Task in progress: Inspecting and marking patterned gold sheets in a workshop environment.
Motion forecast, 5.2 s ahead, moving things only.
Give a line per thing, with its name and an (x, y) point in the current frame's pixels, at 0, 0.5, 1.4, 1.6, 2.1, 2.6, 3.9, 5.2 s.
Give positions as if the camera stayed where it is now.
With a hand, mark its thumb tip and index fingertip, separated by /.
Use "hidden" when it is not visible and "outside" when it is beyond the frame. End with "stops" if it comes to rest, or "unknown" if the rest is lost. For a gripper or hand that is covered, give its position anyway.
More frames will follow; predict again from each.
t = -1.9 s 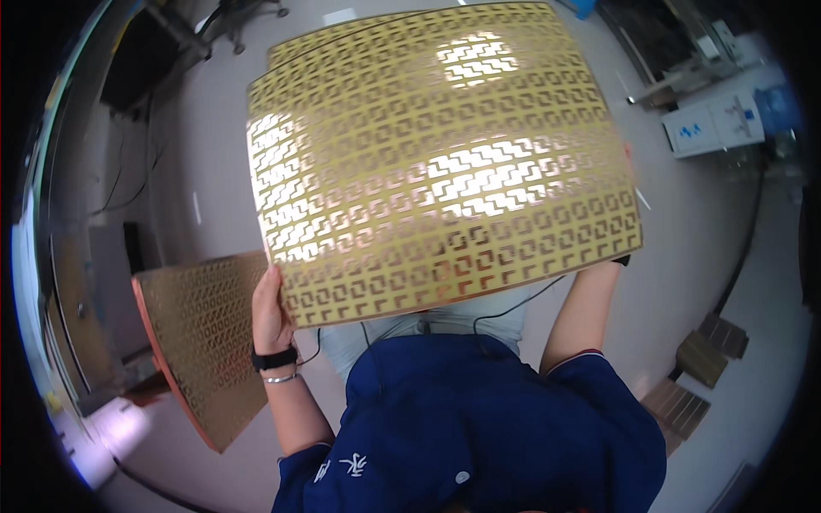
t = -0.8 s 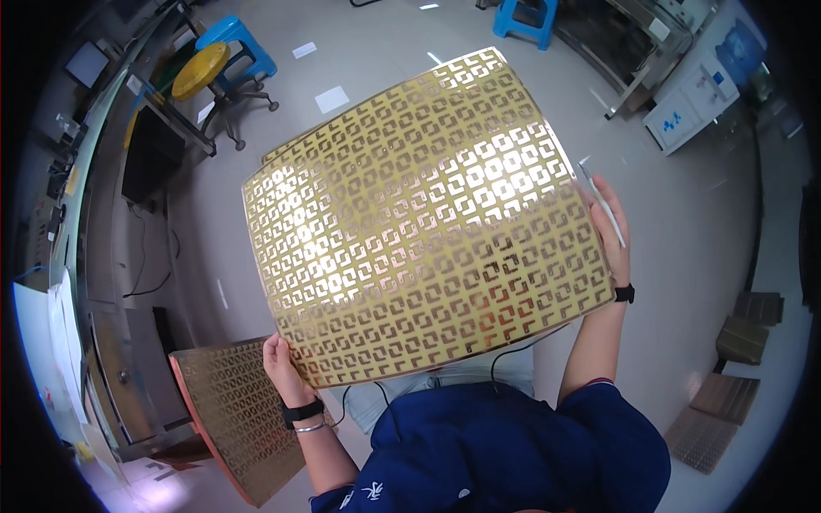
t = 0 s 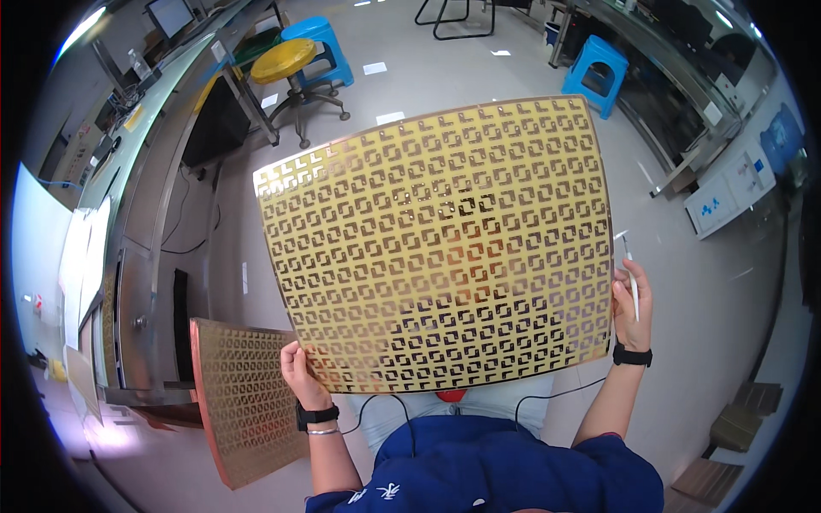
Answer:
patterned gold sheet: (443, 250) (414, 266) (420, 286) (425, 284) (395, 271) (329, 230) (351, 345) (248, 397)
white pen-like tool: (632, 282) (637, 283) (633, 269) (635, 262) (633, 251) (668, 221) (500, 224) (548, 259)
left hand: (298, 349)/(300, 346) (304, 352)/(305, 347) (302, 352)/(307, 349) (300, 351)/(306, 349) (267, 345)/(283, 346) (247, 327)/(246, 322) (298, 401)/(308, 381) (304, 387)/(307, 377)
right hand: (617, 283)/(622, 261) (625, 277)/(626, 255) (620, 260)/(617, 237) (615, 246)/(606, 227) (620, 234)/(607, 218) (659, 198)/(651, 178) (454, 224)/(435, 214) (526, 244)/(526, 219)

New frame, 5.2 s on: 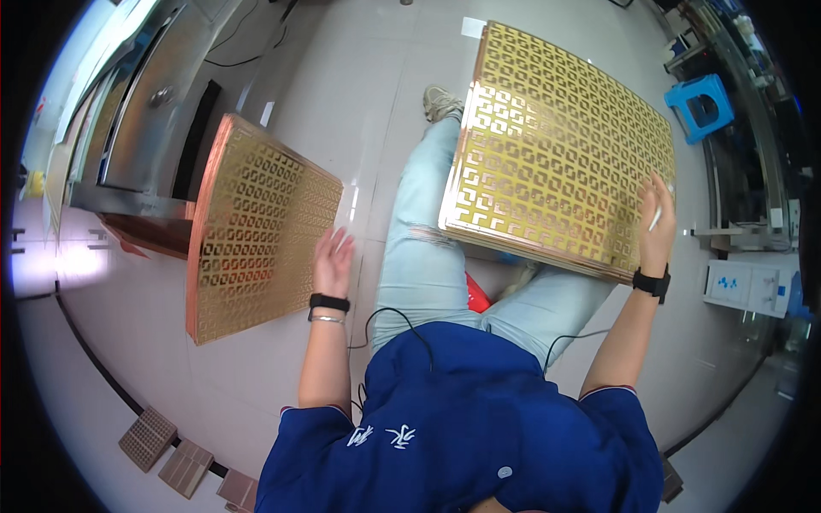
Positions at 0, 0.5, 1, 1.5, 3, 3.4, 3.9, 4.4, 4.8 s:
patterned gold sheet: (571, 151) (570, 155) (566, 166) (538, 184) (586, 185) (589, 179) (583, 144) (556, 183) (543, 203)
white pen-like tool: (655, 218) (663, 271) (666, 276) (656, 269) (690, 279) (694, 281) (710, 279) hidden hidden
left hand: (327, 240)/(331, 230) (452, 203)/(443, 176) (427, 213)/(430, 201) (368, 184)/(380, 184) (373, 172)/(378, 162) (391, 113)/(393, 104) (397, 68)/(404, 59) (395, 96)/(391, 68) (416, 146)/(412, 123)
right hand: (648, 194)/(652, 175) (657, 263)/(665, 253) (660, 264)/(665, 254) (650, 255)/(656, 240) (690, 254)/(682, 243) (695, 257)/(690, 242) (714, 257)/(711, 241) (706, 242)/(728, 229) (690, 263)/(676, 233)

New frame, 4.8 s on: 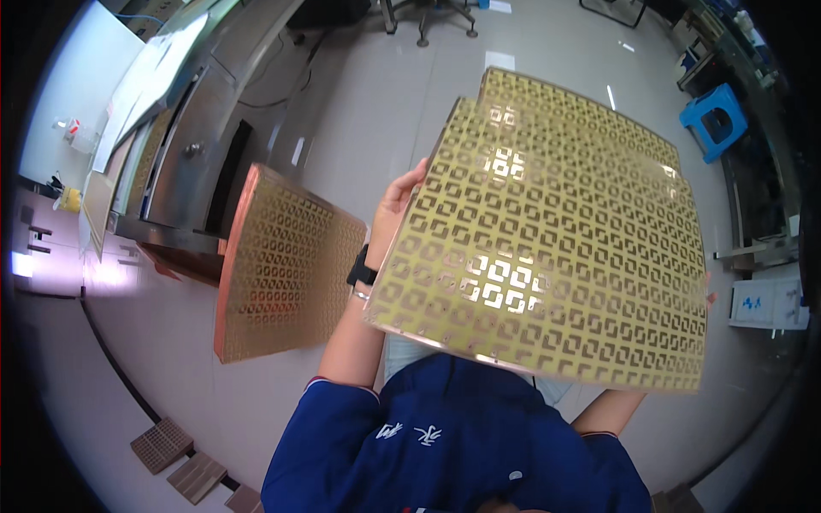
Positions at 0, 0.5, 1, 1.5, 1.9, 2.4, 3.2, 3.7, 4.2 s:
patterned gold sheet: (558, 244) (559, 235) (572, 248) (596, 256) (603, 252) (611, 249) (606, 229) (599, 212) (587, 211)
white pen-like tool: hidden hidden (695, 337) (696, 335) (698, 334) (700, 321) (706, 299) stops
left hand: (431, 194)/(427, 171) (421, 217)/(428, 209) (397, 247)/(412, 252) (397, 239)/(407, 248) (396, 240)/(407, 245) (388, 237)/(400, 243) (381, 239)/(396, 241) (370, 242)/(387, 238) (378, 243)/(395, 244)
right hand: (711, 292)/(698, 262) (699, 294)/(683, 275) (699, 301)/(690, 281) (700, 310)/(701, 290) (703, 312)/(704, 294) (705, 299)/(705, 281) (706, 289)/(708, 272) (703, 294)/(707, 276) (703, 297)/(706, 279)

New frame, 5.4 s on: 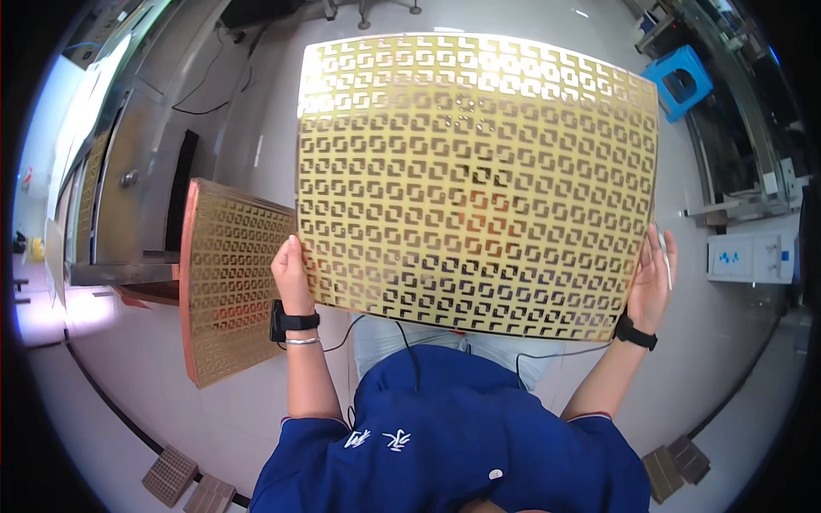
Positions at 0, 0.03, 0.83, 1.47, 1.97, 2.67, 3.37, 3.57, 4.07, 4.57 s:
patterned gold sheet: (477, 183) (480, 186) (497, 186) (481, 167) (462, 153) (273, 96) (426, 193) (441, 190) (492, 199) (550, 198)
white pen-like tool: (665, 256) (664, 260) (664, 254) (662, 254) (660, 252) (716, 254) hidden hidden hidden (679, 258)
left hand: (293, 238)/(314, 239) (293, 238)/(314, 240) (290, 242)/(307, 238) (285, 243)/(305, 242) (287, 234)/(307, 237) (218, 163)/(222, 152) (326, 205)/(324, 183) (337, 210)/(341, 201) (323, 255)/(335, 259) (318, 243)/(334, 244)
right hand: (663, 251)/(663, 232) (663, 252)/(663, 232) (660, 249)/(662, 229) (657, 239)/(655, 222) (657, 230)/(653, 218) (708, 218)/(701, 200) (666, 199)/(642, 171) (658, 202)/(633, 175) (658, 206)/(630, 180) (676, 208)/(649, 186)

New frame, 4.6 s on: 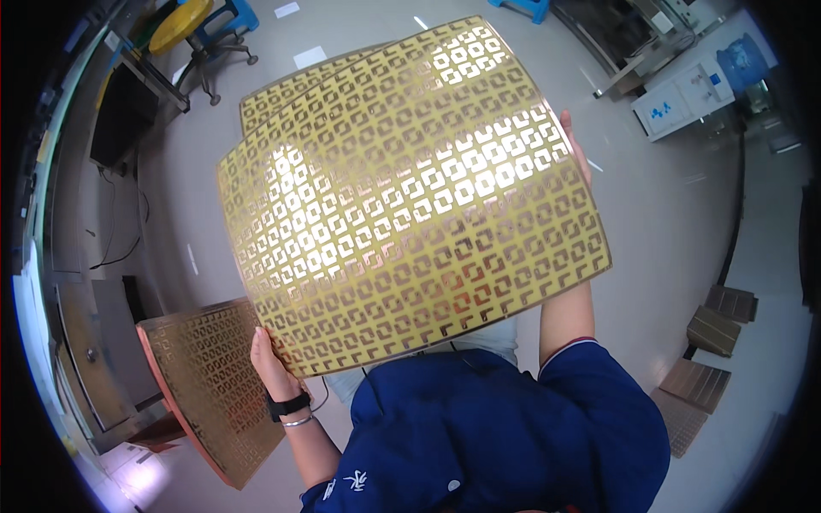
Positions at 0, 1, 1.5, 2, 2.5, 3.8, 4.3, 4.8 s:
patterned gold sheet: (410, 199) (333, 201) (314, 283) (292, 361) (265, 354) (217, 401) stops
patterned gold sheet: (289, 90) (289, 90) (289, 90) (289, 90) (289, 90) (429, 134) (433, 129) (415, 175)
white pen-like tool: (594, 167) (600, 134) (461, 125) (294, 332) (288, 399) (596, 173) (591, 180) (605, 183)
left hand: (258, 328)/(273, 321) (263, 356)/(276, 341) (297, 352)/(308, 347) (320, 403)/(334, 382) (320, 430)/(318, 407) (319, 279)/(303, 259) (299, 247)/(294, 264) (262, 306)/(276, 331)
right hand: (566, 120)/(529, 111) (577, 111)/(559, 83) (404, 146)/(373, 137) (283, 351)/(263, 331) (275, 413)/(248, 390) (586, 169)/(586, 154) (585, 178)/(583, 161) (599, 176)/(592, 164)

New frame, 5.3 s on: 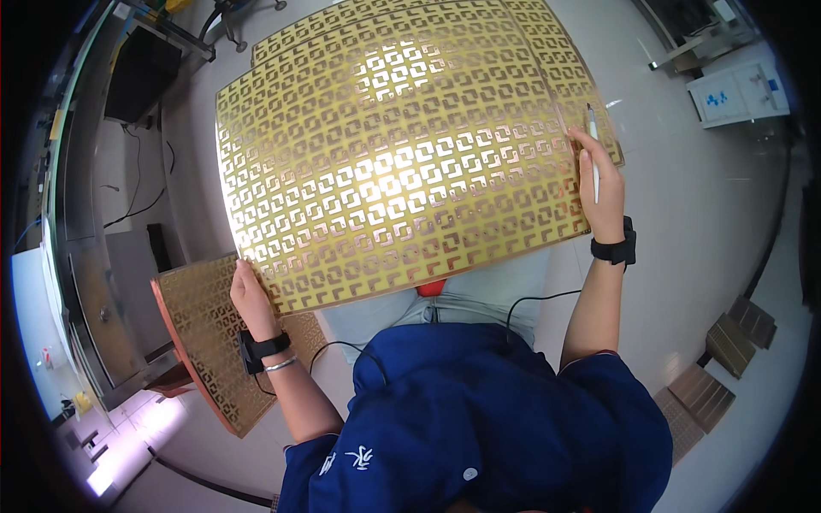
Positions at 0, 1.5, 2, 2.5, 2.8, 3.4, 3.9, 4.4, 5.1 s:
patterned gold sheet: (398, 160) (402, 136) (205, 111) (338, 240) (343, 219) (349, 207) (403, 194) (462, 182) (421, 134)
white pen-like tool: (594, 156) (656, 174) (725, 165) hidden hidden hidden hidden (665, 173) (668, 141)
left hand: (244, 262)/(261, 260) (212, 195)/(226, 186) (133, 220)/(135, 204) (232, 228)/(229, 214) (266, 224)/(261, 209) (285, 272)/(301, 273) (282, 274)/(296, 272) (272, 280)/(288, 276) (265, 287)/(284, 276)
right hand: (587, 151)/(577, 133) (646, 139)/(635, 134) (722, 134)/(714, 108) (687, 127)/(644, 75) (650, 146)/(610, 106) (633, 128)/(591, 101) (657, 140)/(617, 112) (648, 147)/(639, 119) (661, 136)/(657, 128)

